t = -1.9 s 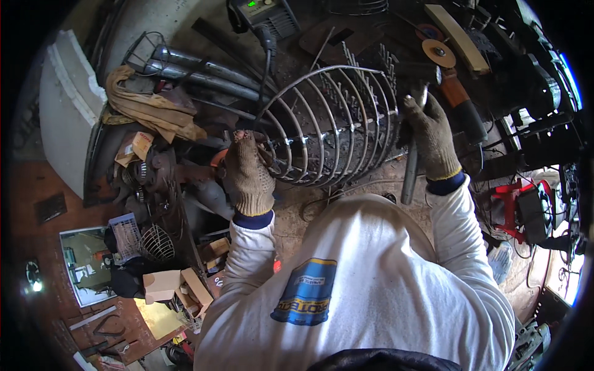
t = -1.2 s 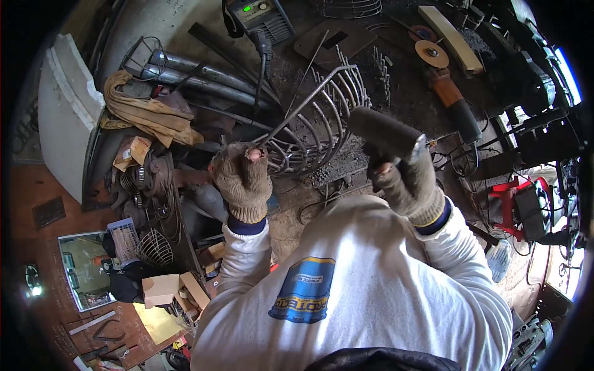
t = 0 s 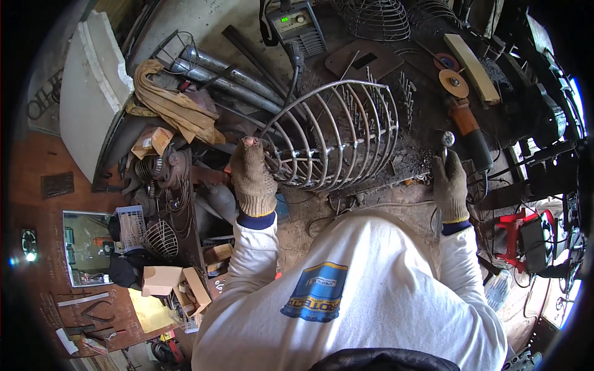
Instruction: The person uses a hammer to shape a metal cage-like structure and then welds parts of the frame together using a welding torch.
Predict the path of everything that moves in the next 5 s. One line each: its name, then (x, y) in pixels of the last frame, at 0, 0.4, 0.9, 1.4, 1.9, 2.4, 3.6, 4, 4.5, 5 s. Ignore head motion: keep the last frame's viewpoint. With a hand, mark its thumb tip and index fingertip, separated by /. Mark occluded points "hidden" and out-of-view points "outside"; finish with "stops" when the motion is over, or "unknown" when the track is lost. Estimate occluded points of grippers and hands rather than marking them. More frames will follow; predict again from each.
curved metal rod cage: (332, 137) (334, 143) (326, 146) (339, 145) (343, 147) (348, 144) (379, 137) (375, 138) (388, 134) (382, 128)
left hand: (262, 142)/(263, 150) (251, 146)/(262, 148) (249, 157)/(253, 147) (272, 152)/(264, 145) (270, 140)/(281, 139) (256, 134)/(280, 127) (259, 99)/(327, 84) (261, 107)/(326, 87) (287, 119)/(339, 112) (314, 151)/(318, 127)
right hand: (437, 158)/(438, 158) (437, 143)/(444, 139) (430, 136)/(434, 121) (396, 154)/(393, 140) (397, 150)/(391, 142) (404, 149)/(397, 142) (417, 130)/(400, 124) (428, 130)/(409, 122) (425, 131)/(407, 122) (438, 131)/(419, 119)

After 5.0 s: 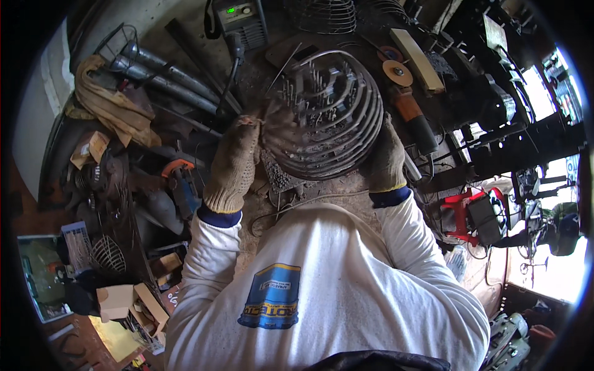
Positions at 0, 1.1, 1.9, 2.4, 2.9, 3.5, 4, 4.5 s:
curved metal rod cage: (325, 115) (300, 118) (293, 123) (288, 124) (286, 117) (283, 118) (282, 108) (297, 104)
left hand: (254, 142)/(259, 116) (229, 136)/(226, 120) (205, 133)/(222, 127) (191, 134)/(211, 119) (211, 123)/(229, 114) (227, 143)/(226, 136) (217, 129)/(229, 123) (255, 157)/(253, 138)
right hand: (382, 117)/(363, 106) (355, 125)/(357, 105) (347, 134)/(343, 117) (329, 151)/(337, 124) (353, 121)/(333, 107) (341, 105)/(318, 102) (349, 103)/(328, 99) (368, 99)/(347, 99)

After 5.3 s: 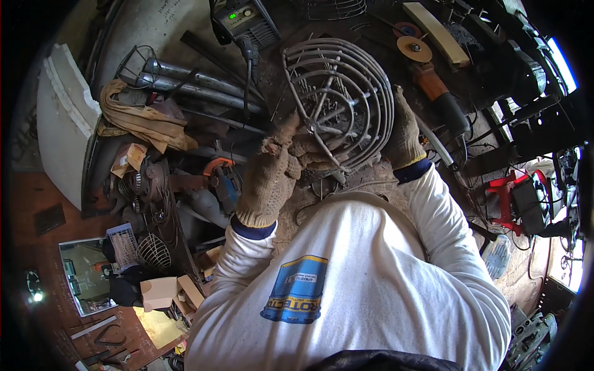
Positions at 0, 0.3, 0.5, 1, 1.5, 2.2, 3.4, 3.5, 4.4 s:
curved metal rod cage: (339, 102) (346, 102) (345, 102) (344, 101) (347, 89) (342, 94) (298, 138) (300, 143) (318, 125)
left hand: (266, 141)/(301, 105) (289, 153)/(318, 121) (283, 156)/(309, 128) (280, 122)/(312, 108) (313, 121)/(309, 117) (342, 140)/(300, 100) (270, 162)/(245, 130) (233, 162)/(211, 116) (294, 112)/(271, 105)
right hand: (398, 89)/(375, 82) (399, 87)/(376, 80) (403, 85)/(382, 79) (399, 73)/(377, 73) (408, 72)/(390, 72) (360, 171)/(364, 141) (359, 109)/(348, 114) (354, 107)/(344, 112) (514, 108)/(519, 118)

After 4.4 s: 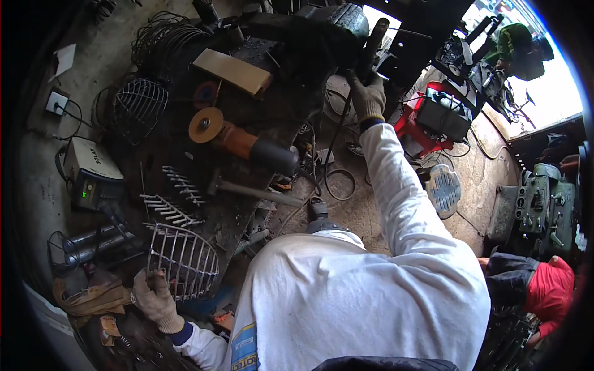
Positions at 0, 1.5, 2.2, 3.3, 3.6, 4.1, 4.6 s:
curved metal rod cage: (181, 262) (164, 261) (177, 260) (168, 247) (166, 247) (166, 242) (163, 246)
welding electrode holder with rod: (370, 54) (359, 230) (306, 257) (277, 274) (270, 272) (264, 269) (269, 269)
left hand: (158, 272)/(145, 271) (125, 270)/(126, 262) (150, 261)/(141, 261) (133, 239)/(124, 242) (118, 246)/(121, 238) (130, 230)/(122, 235) (136, 242)/(124, 249)
right hand: (351, 72)/(366, 73) (343, 247)/(352, 230) (307, 276)/(303, 255) (280, 286)/(279, 269) (275, 285)/(272, 267) (269, 285)/(266, 265) (272, 282)/(272, 263)

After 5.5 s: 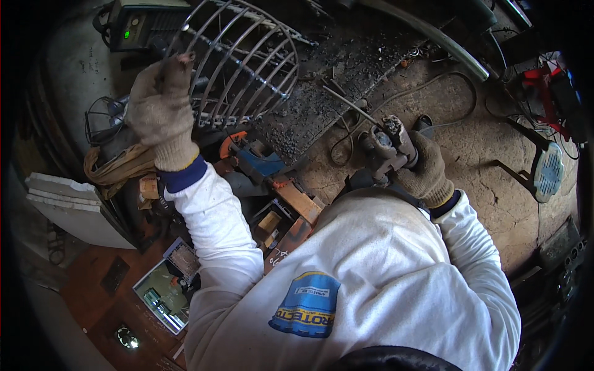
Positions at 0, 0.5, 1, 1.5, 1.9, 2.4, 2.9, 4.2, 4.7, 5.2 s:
curved metal rod cage: (237, 63) (227, 61) (226, 62) (229, 63) (227, 61) (229, 62) (231, 62) (229, 49) (233, 58) (234, 59)
welding electrode holder with rod: (391, 148) (395, 144) (385, 135) (362, 126) (358, 129) (355, 128) (357, 124) (376, 135) (367, 128) (357, 127)
left hand: (186, 57)/(171, 64) (177, 62)/(163, 70) (164, 59)/(161, 66) (167, 48)/(156, 58) (160, 45)/(159, 51) (165, 49)/(159, 48) (164, 46)/(159, 46) (182, 39)/(175, 51) (173, 44)/(165, 47) (166, 47)/(160, 49)
right hand: (391, 170)/(397, 141) (395, 167)/(400, 139) (387, 163)/(390, 134) (370, 156)/(370, 127) (366, 157)/(365, 130) (362, 159)/(364, 127) (364, 158)/(362, 126) (379, 155)/(373, 132) (367, 159)/(367, 128) (360, 155)/(361, 130)

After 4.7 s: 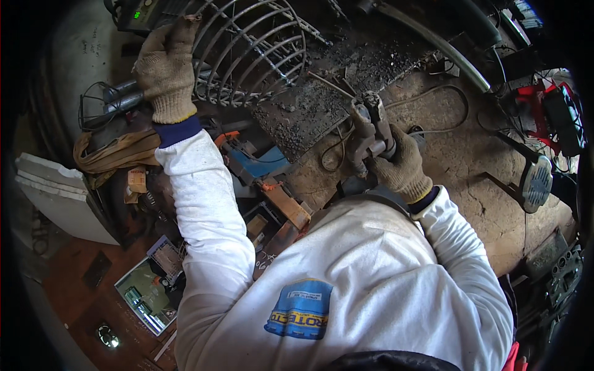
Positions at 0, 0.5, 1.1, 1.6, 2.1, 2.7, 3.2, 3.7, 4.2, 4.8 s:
curved metal rod cage: (246, 48) (246, 50) (245, 52) (250, 50) (242, 50) (240, 50) (244, 51) (242, 55) (229, 77) (241, 87)
welding electrode holder with rod: (371, 130) (361, 128) (358, 127) (357, 127) (357, 128) (354, 127) (371, 128) (386, 139) (402, 146) (365, 140)
left hand: (190, 25)/(178, 28) (180, 28)/(172, 30) (183, 26)/(167, 30) (185, 25)/(169, 29) (172, 29)/(172, 24) (177, 41)/(168, 32) (185, 29)/(172, 20) (173, 36)/(169, 36) (152, 61)/(158, 65) (177, 65)/(183, 75)
right hand: (369, 159)/(370, 131) (363, 156)/(364, 132) (356, 155)/(346, 110) (364, 148)/(359, 125) (359, 155)/(361, 129) (356, 146)/(348, 126) (366, 147)/(362, 127) (381, 161)/(386, 139) (389, 167)/(396, 143) (362, 168)/(369, 142)

